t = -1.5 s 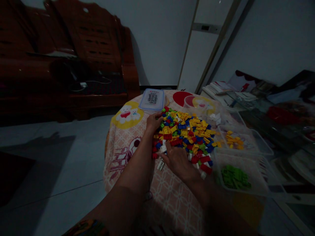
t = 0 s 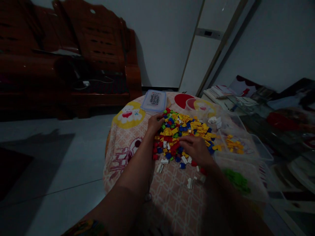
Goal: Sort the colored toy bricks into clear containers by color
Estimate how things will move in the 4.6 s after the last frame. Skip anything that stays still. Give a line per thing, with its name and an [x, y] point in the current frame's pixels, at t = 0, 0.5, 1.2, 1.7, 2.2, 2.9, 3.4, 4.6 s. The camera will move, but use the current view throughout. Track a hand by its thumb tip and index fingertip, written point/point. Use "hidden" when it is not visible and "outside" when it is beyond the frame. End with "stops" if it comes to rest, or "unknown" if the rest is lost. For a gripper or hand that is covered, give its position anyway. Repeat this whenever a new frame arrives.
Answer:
narrow white brick: [164, 161] [163, 160] [213, 120] hidden hidden hidden hidden hidden
right hand: [181, 142]/[177, 142] [164, 162]/[165, 164] [209, 122]/[210, 121] [196, 130]/[193, 126] [182, 141]/[179, 137] [168, 146]/[163, 143] [173, 150]/[168, 147] [157, 172]/[160, 167]

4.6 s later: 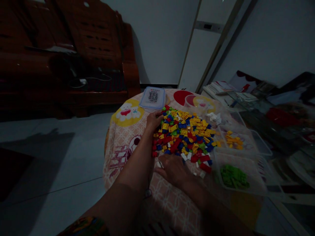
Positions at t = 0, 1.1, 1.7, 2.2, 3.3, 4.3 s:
long white brick: [160, 165] [212, 116] hidden hidden hidden hidden
right hand: [157, 169]/[159, 164] [214, 113]/[214, 108] [208, 136]/[204, 138] [183, 127]/[180, 125] unknown

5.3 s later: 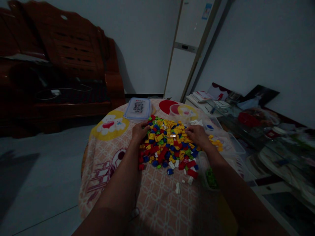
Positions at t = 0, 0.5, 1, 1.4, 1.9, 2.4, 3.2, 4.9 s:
blue brick: hidden hidden hidden [172, 147] [200, 130] hidden hidden hidden
right hand: [186, 132]/[185, 134] [177, 141]/[174, 139] [173, 152]/[173, 149] [173, 150]/[172, 148] [196, 133]/[201, 131] [207, 126]/[210, 123] [188, 148]/[185, 147] unknown

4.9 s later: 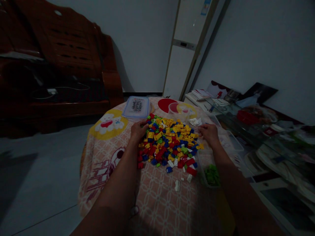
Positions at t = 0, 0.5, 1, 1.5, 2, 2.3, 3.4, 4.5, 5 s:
blue brick: hidden hidden [183, 141] [211, 122] hidden hidden hidden hidden hidden
blue brick: hidden hidden hidden hidden hidden hidden hidden [174, 152] [178, 146]

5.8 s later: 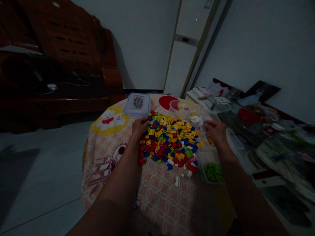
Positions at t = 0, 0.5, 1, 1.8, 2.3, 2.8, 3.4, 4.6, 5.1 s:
left hand: [148, 123]/[148, 120] [148, 123]/[148, 120] [148, 122]/[149, 120] [158, 126]/[156, 128] [172, 138]/[173, 133] [171, 132]/[175, 132] [178, 140]/[180, 138] [159, 150]/[160, 145] [161, 150]/[159, 144]
right hand: [205, 125]/[204, 123] [177, 131]/[174, 126] [181, 127]/[181, 120] [181, 129]/[178, 124] [184, 127]/[182, 121] [204, 141]/[201, 138] [206, 143]/[202, 144] stops

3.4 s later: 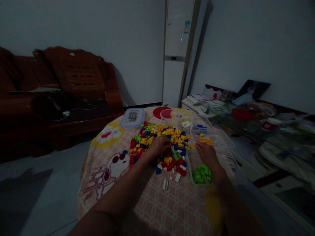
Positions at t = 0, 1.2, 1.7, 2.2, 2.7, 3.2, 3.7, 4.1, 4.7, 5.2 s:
red brick: hidden hidden hidden [156, 163] [151, 149] hidden hidden hidden hidden hidden
red brick: hidden hidden hidden hidden hidden hidden hidden [141, 154] [151, 133] hidden
left hand: [169, 146]/[171, 143] [150, 157]/[151, 152] [151, 157]/[150, 152] [156, 162]/[154, 150] [146, 152]/[147, 148] [165, 116]/[164, 118] [146, 136]/[146, 132] [140, 151]/[139, 149] [155, 135]/[156, 133] [165, 119]/[163, 116]

